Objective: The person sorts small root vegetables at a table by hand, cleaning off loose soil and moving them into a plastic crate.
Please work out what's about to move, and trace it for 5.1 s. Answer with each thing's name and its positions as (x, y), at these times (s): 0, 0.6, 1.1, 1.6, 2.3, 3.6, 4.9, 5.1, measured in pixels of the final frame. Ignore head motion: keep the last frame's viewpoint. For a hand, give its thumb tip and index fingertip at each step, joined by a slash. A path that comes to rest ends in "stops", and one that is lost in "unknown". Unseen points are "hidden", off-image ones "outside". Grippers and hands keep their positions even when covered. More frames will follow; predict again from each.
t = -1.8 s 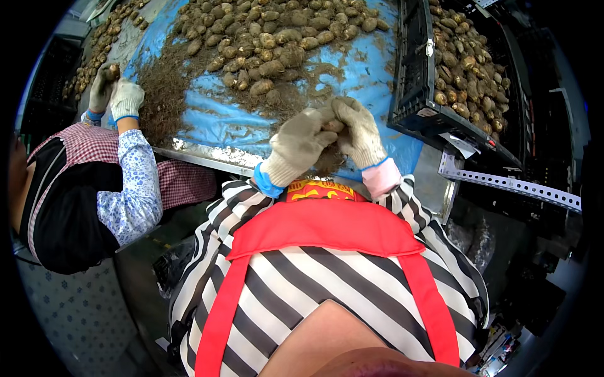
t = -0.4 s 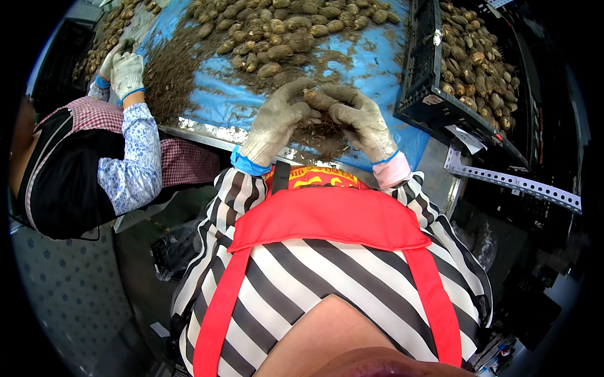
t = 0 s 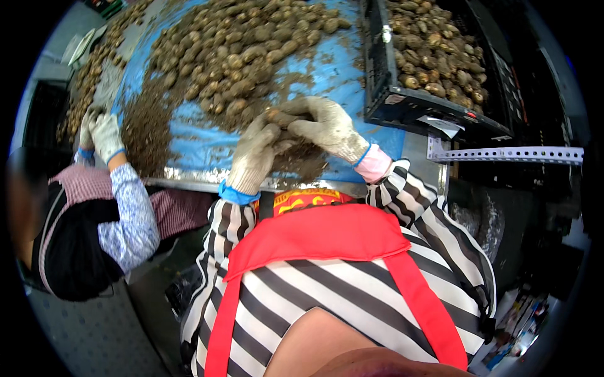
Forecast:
elongated brown taro root: (281, 118) (285, 77) (284, 57) (280, 60) (282, 50) hidden hidden hidden
left hand: (271, 127)/(279, 110) (282, 84)/(273, 67) (279, 73)/(263, 45) (273, 65)/(280, 57) (271, 65)/(272, 53) outside (264, 85)/(272, 59) (271, 80)/(276, 60)
right hand: (291, 126)/(282, 111) (282, 65)/(281, 79) (295, 50)/(284, 61) (289, 51)/(275, 55) (298, 28)/(274, 43) (296, 97)/(293, 98) (282, 58)/(274, 31) (286, 53)/(276, 38)

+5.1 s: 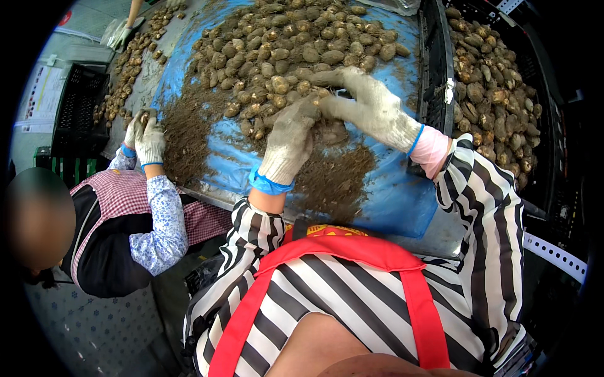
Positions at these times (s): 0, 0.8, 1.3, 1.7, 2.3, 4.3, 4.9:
round brown taro root: (319, 97) (304, 131) (318, 131) (308, 126) (316, 111) (323, 109) (313, 109)
left hand: (313, 122)/(320, 99) (283, 135)/(304, 120) (307, 139)/(313, 118) (323, 140)/(306, 107) (323, 120)/(308, 96) (319, 118)/(311, 88) (314, 121)/(307, 87)
right hand: (330, 101)/(321, 78) (313, 110)/(303, 88) (321, 92)/(318, 102) (323, 116)/(324, 111) (324, 100)/(316, 95) (330, 93)/(326, 100) (324, 100)/(319, 91)

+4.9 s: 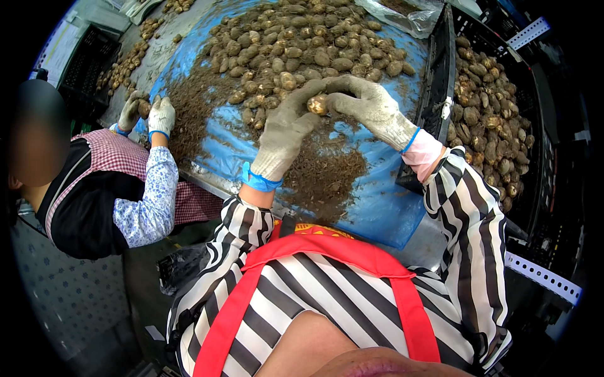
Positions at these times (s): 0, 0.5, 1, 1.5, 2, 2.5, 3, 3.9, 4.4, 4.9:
round brown taro root: (319, 105) (329, 110) (323, 107) (325, 111) (325, 106) (319, 98) (338, 110) (222, 39) hidden hidden
left hand: (319, 116)/(317, 84) (337, 117)/(316, 77) (327, 120)/(313, 70) (329, 122)/(318, 75) (309, 107)/(318, 78) (294, 98)/(318, 86) (313, 103)/(336, 95) (214, 55)/(229, 45) (276, 79)/(279, 65) (291, 85)/(285, 67)
right hand: (331, 98)/(327, 90) (335, 97)/(330, 92) (332, 103)/(330, 115) (334, 99)/(324, 93) (345, 82)/(337, 83) (343, 92)/(340, 83) (349, 81)/(339, 83) (333, 113)/(332, 118) (331, 124)/(330, 126) (341, 94)/(333, 98)

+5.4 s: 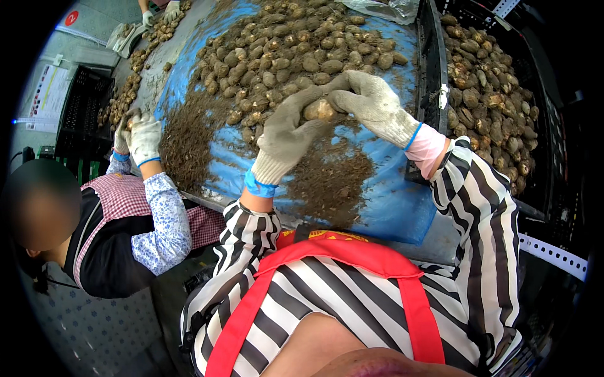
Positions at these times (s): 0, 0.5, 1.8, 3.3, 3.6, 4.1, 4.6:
oval brown taro root: (319, 109) (320, 104) (375, 149) hidden hidden hidden hidden
small orange-brown taro root: hidden hidden hidden (325, 127) (300, 105) (309, 111) (308, 105)
left hand: (326, 121)/(317, 91) (313, 112)/(322, 95) (377, 155)/(372, 135) (331, 134)/(308, 87) (299, 123)/(304, 90) (293, 123)/(308, 96) (309, 115)/(308, 92)
right hand: (333, 99)/(330, 92) (317, 116)/(305, 83) (333, 113)/(325, 111) (328, 108)/(327, 106) (335, 92)/(335, 111) (328, 104)/(328, 99) (327, 108)/(329, 122)

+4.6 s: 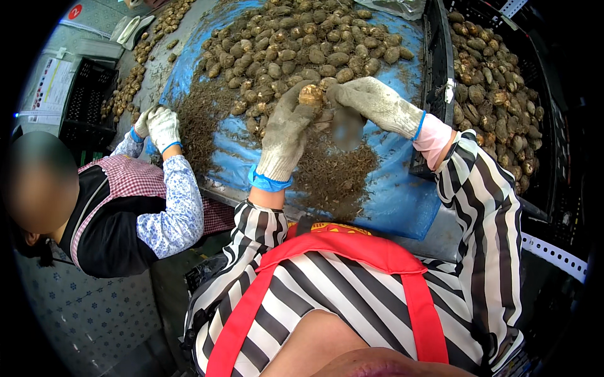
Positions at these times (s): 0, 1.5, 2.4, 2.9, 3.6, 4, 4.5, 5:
round taro root with pale tip: hidden hidden (320, 109) (335, 124) (318, 105) (317, 106) (319, 100) (320, 105)
left hand: (312, 105)/(311, 84) (259, 94)/(260, 91) (323, 125)/(316, 102) (329, 135)/(321, 105) (315, 112)/(314, 95) (317, 116)/(310, 92) (316, 112)/(309, 88) (326, 124)/(316, 87)
right hand: (330, 99)/(332, 114) (332, 124)/(339, 132) (328, 111)/(324, 95) (334, 95)/(332, 91) (330, 126)/(334, 121) (329, 99)/(329, 90) (333, 96)/(335, 88) (330, 119)/(336, 114)

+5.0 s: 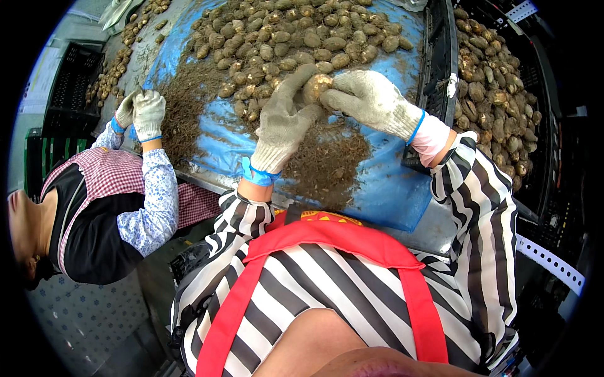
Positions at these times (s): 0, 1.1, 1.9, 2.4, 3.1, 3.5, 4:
round taro root with pale tip: (317, 90) (309, 78) (316, 82) (319, 83) (320, 81) (305, 72) (316, 90)
left hand: (323, 109)/(313, 70) (309, 93)/(301, 64) (325, 101)/(310, 68) (330, 99)/(312, 66) (329, 96)/(307, 65) (290, 80)/(304, 70) (312, 104)/(312, 79)
right hand: (328, 104)/(333, 100) (327, 98)/(338, 97) (335, 83)/(338, 69) (336, 90)/(337, 78) (334, 84)/(340, 83) (332, 113)/(336, 108) (336, 88)/(336, 82)

